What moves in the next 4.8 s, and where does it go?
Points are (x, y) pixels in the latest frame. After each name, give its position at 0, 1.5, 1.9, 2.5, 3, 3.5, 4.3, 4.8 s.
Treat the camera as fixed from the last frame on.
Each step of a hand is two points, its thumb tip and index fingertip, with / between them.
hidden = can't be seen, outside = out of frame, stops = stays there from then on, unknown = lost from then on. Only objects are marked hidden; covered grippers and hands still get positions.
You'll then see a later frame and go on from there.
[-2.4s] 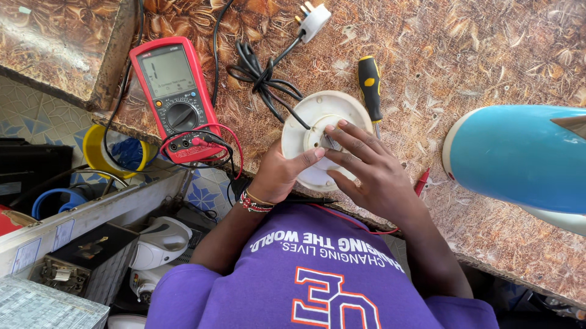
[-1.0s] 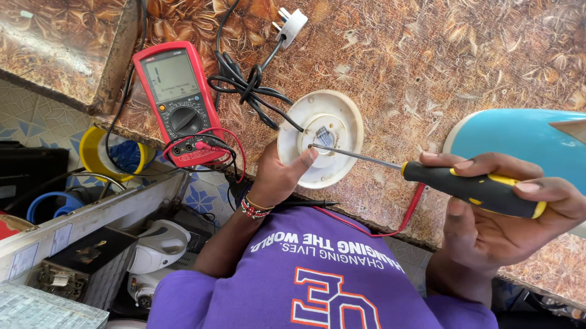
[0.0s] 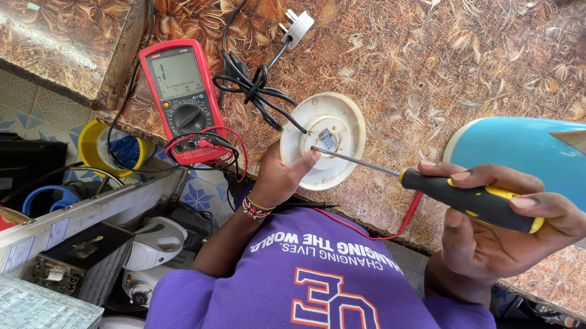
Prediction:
black and yellow screwdriver: (434, 187) (410, 205) (402, 205) (421, 187) (400, 207) (398, 206) (405, 188) (402, 196)
right hand: (461, 211)/(525, 213) (453, 253)/(462, 225) (445, 256)/(435, 233) (452, 215)/(480, 190) (418, 260)/(422, 227) (430, 263)/(432, 232) (456, 234)/(452, 204) (428, 244)/(453, 210)

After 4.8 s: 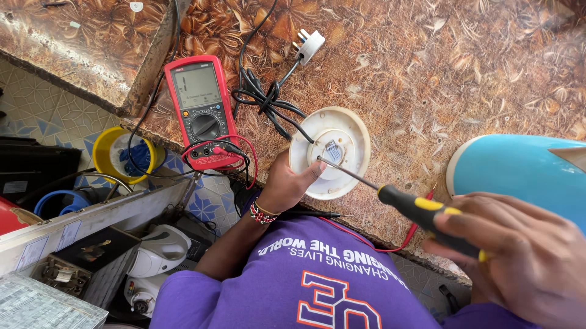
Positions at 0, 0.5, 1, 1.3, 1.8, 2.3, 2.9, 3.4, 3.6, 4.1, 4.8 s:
black and yellow screwdriver: (405, 204) (407, 204) (407, 198) (402, 199) (407, 190) (403, 192) (400, 196) (399, 188) (395, 201) (393, 202) (397, 170)
right hand: (430, 251)/(452, 218) (422, 255)/(458, 208) (434, 251)/(459, 196) (432, 251)/(431, 225) (420, 244)/(449, 185) (425, 238)/(432, 203) (431, 244)/(439, 208) (405, 211)/(439, 182) (416, 251)/(416, 207) (382, 232)/(429, 200) (355, 178)/(356, 174)

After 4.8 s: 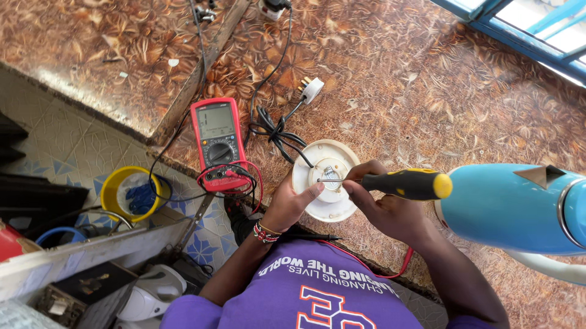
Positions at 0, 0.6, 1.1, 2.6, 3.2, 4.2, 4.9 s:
black and yellow screwdriver: (383, 183) (360, 193) (324, 187) (420, 191) (435, 191) (403, 205) (405, 186)
left hand: (326, 192)/(321, 172) (300, 206)/(294, 177) (283, 199)/(285, 189) (327, 204)/(330, 193) (360, 199)/(337, 158) (352, 196)/(338, 151) (350, 196)/(338, 151)
right hand: (348, 190)/(349, 188) (322, 185)/(313, 184) (294, 176)/(290, 176) (366, 193)/(349, 188) (383, 178)/(383, 172) (363, 192)/(363, 192) (362, 190)/(364, 164)

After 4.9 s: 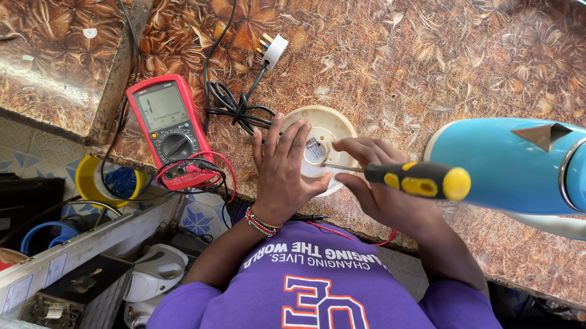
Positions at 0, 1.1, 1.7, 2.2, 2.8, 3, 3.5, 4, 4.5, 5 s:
black and yellow screwdriver: (388, 175) (382, 198) (381, 194) (414, 216) (400, 249) (397, 228) (406, 223) (395, 233) (398, 238) (393, 233)
left hand: (329, 179)/(310, 130) (334, 179)/(310, 132) (346, 189)/(338, 173) (340, 185)/(342, 173) stops
right hand: (339, 184)/(339, 150) (335, 190)/(323, 181) (339, 196)/(339, 187) (452, 253)/(420, 208) (444, 311)/(386, 275) (395, 294)/(416, 244) (468, 280)/(430, 252) (433, 297)/(428, 236) (437, 291)/(423, 246) (435, 299)/(410, 261)

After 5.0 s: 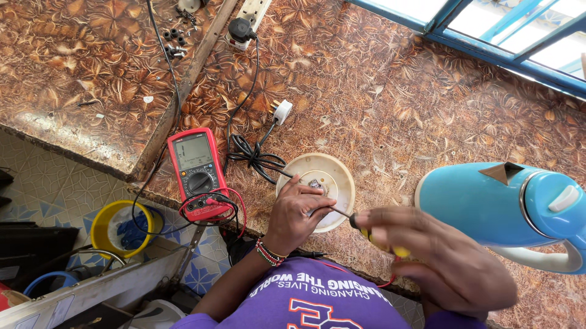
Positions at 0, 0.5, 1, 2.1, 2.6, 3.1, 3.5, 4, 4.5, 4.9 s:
black and yellow screwdriver: (363, 225) (365, 230) (359, 211) (353, 219) (357, 227) (371, 224) (451, 222) (434, 217) (437, 222) (429, 233)
left hand: (334, 215)/(336, 206) (333, 216)/(336, 207) (333, 213)/(334, 204) (330, 214)/(334, 206) (330, 214)/(333, 206) (329, 216)/(332, 206) (244, 186)/(238, 182) (254, 172)/(241, 172) (245, 176)/(241, 180) (312, 216)/(311, 204)
right hand: (398, 277)/(374, 243) outside/(380, 256) (428, 246)/(371, 227) (384, 254)/(365, 225) (400, 271)/(368, 228) (344, 228)/(344, 204) (408, 225)/(390, 226) (393, 221)/(380, 223) (397, 222)/(379, 222) (405, 232)/(378, 227)

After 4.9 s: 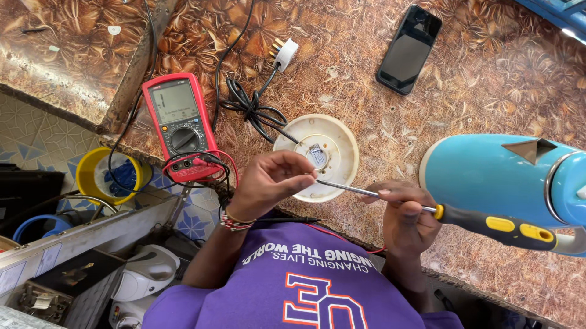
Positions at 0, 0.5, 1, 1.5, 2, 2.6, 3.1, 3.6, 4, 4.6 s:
black and yellow screwdriver: (447, 215) (443, 213) (443, 202) (406, 152) (379, 137) (389, 129) (375, 129) (379, 129) (383, 158) (396, 158)
left hand: (315, 187)/(314, 173) (317, 188)/(318, 175) (321, 189)/(321, 167) (336, 187)/(321, 145) (337, 187)/(322, 142) (338, 186)/(324, 140) (342, 184)/(339, 141) (341, 171)/(338, 147) (340, 158)/(339, 149) (334, 158)/(336, 146)
right hand: (420, 212)/(387, 202) (413, 208)/(386, 200) (401, 197)/(379, 190) (356, 152)/(356, 149) (341, 138)/(358, 150) (340, 144)/(348, 139) (340, 144)/(342, 138) (337, 147)/(349, 144) (421, 185)/(408, 132) (426, 177)/(403, 130)

